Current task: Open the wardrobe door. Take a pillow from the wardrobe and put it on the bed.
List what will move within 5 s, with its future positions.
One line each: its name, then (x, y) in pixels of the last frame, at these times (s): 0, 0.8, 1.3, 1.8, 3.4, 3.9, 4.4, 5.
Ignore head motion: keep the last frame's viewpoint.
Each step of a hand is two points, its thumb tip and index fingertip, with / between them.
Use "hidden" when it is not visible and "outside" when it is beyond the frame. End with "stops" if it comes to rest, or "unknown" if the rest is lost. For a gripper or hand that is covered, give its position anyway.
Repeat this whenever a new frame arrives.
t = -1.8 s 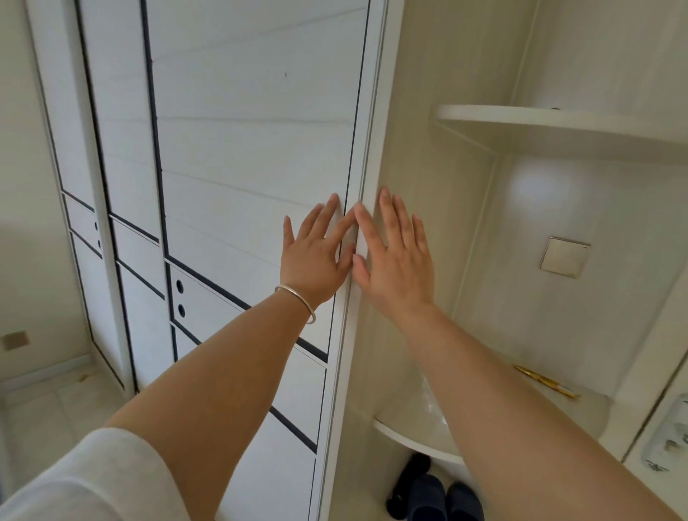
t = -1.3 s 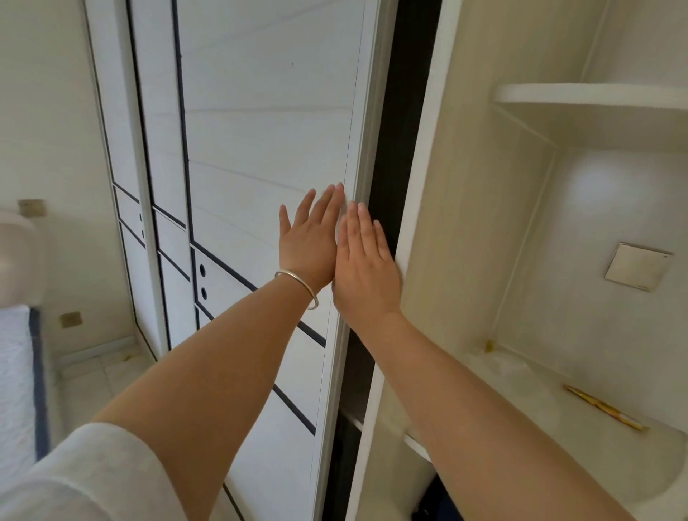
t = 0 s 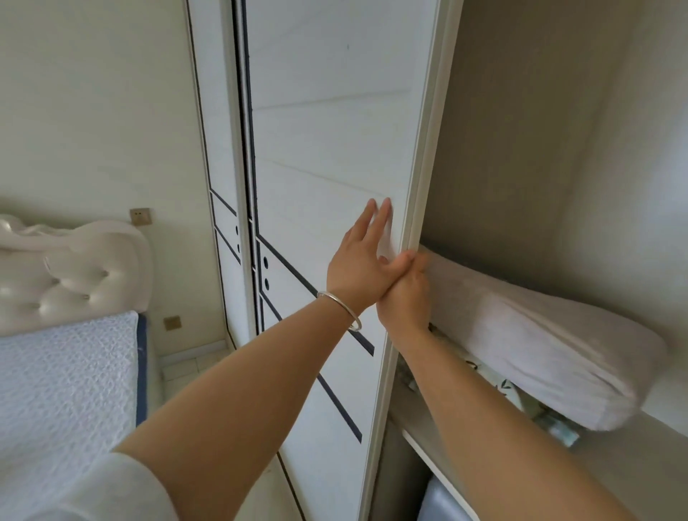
white sliding wardrobe door with black trim: (323, 199) (287, 183) (285, 183) (289, 173) stops
pink pillow with gray quilted panel: (537, 333) (537, 333) (537, 333) (537, 333) (488, 288) (475, 287) (476, 278) (470, 281)
left hand: (415, 242)/(384, 191) (349, 227)/(314, 195) (344, 224)/(311, 191) (385, 240)/(394, 224) unknown
right hand: (383, 260)/(398, 258) (327, 239)/(339, 241) (327, 240)/(337, 236) (369, 266)/(378, 259) (472, 238)/(485, 226) (453, 217)/(473, 225) (477, 204)/(496, 225) (563, 229)/(543, 254)

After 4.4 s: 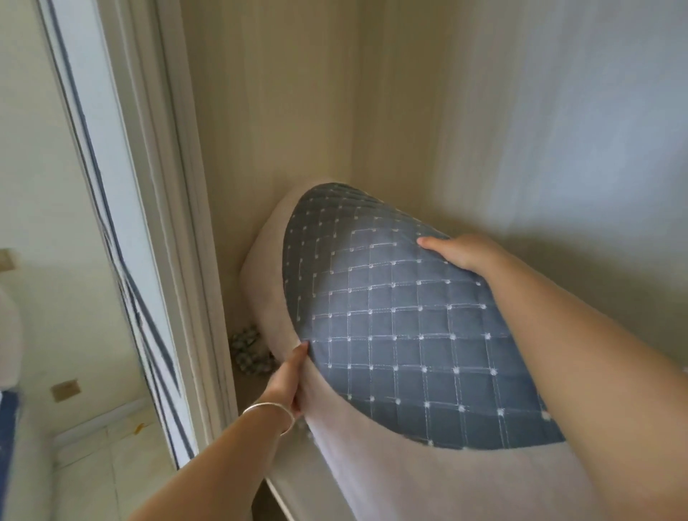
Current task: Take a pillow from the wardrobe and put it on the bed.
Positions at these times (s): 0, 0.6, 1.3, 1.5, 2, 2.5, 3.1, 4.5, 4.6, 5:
pink pillow with gray quilted panel: (419, 371) (408, 397) (394, 440) outside outside outside outside outside outside outside
left hand: (316, 332)/(316, 364) (285, 268)/(300, 287) (242, 327)/(282, 357) (214, 402)/(266, 443) outside unknown
right hand: (413, 239)/(439, 261) (538, 285)/(507, 311) (623, 418)/(546, 386) (673, 456)/(564, 432) outside outside outside outside outside outside

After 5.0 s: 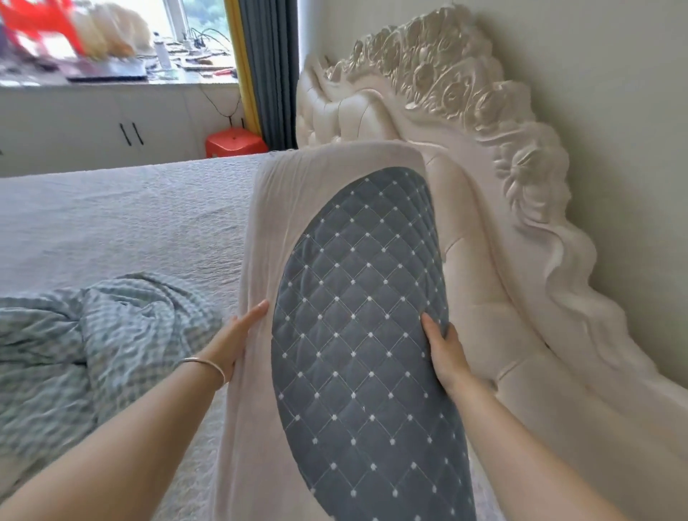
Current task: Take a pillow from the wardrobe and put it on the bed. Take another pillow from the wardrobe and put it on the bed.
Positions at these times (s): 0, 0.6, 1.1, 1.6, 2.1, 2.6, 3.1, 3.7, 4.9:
pink pillow with gray quilted panel: (346, 344) (323, 297) (330, 315) (331, 314) (335, 319) (289, 315) stops
left hand: (272, 294)/(261, 314) (299, 289)/(275, 293) (298, 301)/(284, 302) (308, 295)/(281, 303) (303, 304)/(283, 310) (295, 325)/(276, 328) outside unknown
right hand: (420, 311)/(433, 318) (366, 283)/(375, 285) (366, 286)/(371, 295) (362, 287)/(378, 294) (367, 300)/(380, 297) (336, 336)/(336, 333) outside unknown

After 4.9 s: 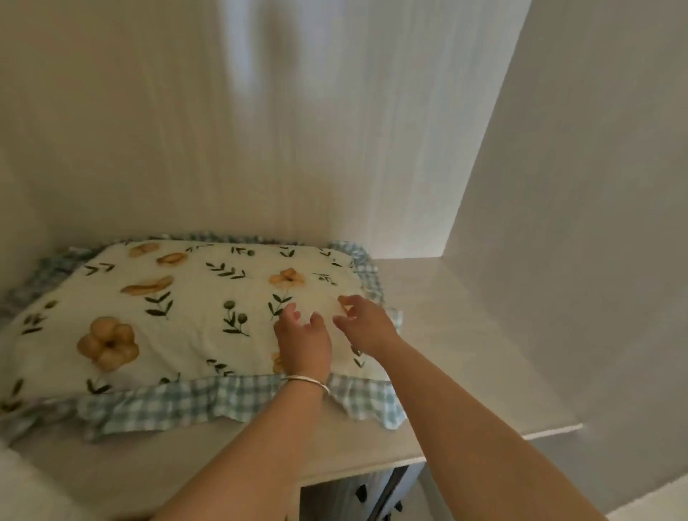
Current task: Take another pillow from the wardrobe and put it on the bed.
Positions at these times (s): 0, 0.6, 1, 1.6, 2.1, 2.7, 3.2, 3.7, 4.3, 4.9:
floral pillow with blue checked ruffle: (199, 317) (254, 322) (299, 361) (299, 368) (296, 369) (338, 378) (488, 508) hidden hidden hidden
left hand: (312, 312)/(293, 302) (251, 347)/(220, 359) (242, 332)/(178, 365) (244, 340)/(172, 397) (217, 327)/(203, 364) (282, 363)/(230, 370) outside unknown
right hand: (332, 316)/(340, 300) (297, 321)/(289, 311) (296, 410)/(316, 391) (304, 305)/(315, 295) (287, 282)/(293, 302) (335, 255)/(319, 279) (497, 321)/(464, 333) unknown

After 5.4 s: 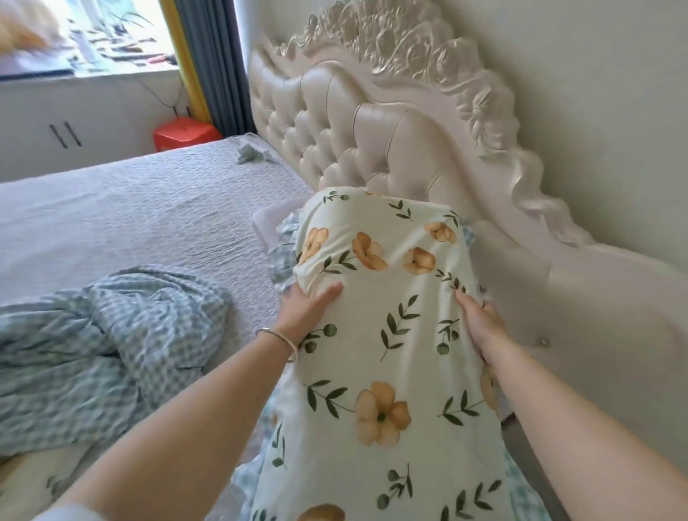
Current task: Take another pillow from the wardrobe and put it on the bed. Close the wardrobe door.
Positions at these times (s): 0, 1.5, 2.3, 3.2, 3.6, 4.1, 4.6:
floral pillow with blue checked ruffle: (382, 354) (351, 268) (344, 268) (344, 268) (344, 268) (344, 268) hidden
left hand: (344, 278)/(314, 277) (333, 248)/(300, 254) (359, 294)/(354, 288) outside unknown
right hand: (454, 287)/(466, 299) (378, 236)/(381, 227) (396, 296)/(390, 287) outside unknown

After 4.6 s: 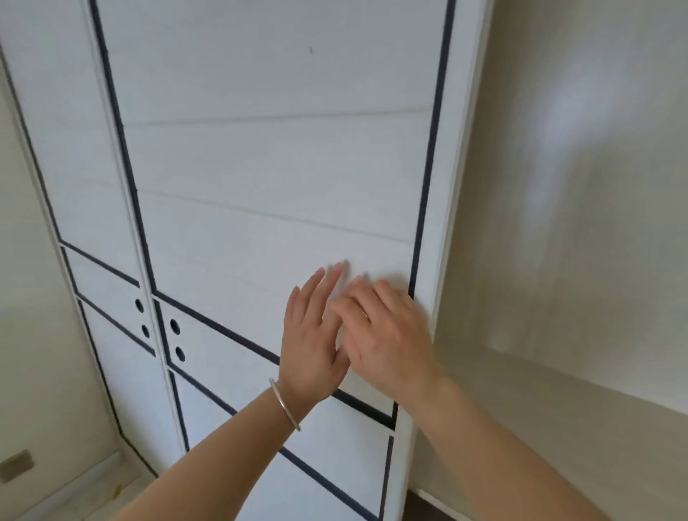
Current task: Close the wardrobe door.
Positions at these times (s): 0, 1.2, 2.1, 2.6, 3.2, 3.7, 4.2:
white sliding wardrobe door with black trim: (274, 226) (371, 246) (661, 299) outside outside outside outside
left hand: (354, 320)/(353, 274) (622, 414)/(617, 342) outside outside unknown
right hand: (362, 305)/(345, 303) (627, 413)/(614, 399) outside outside unknown

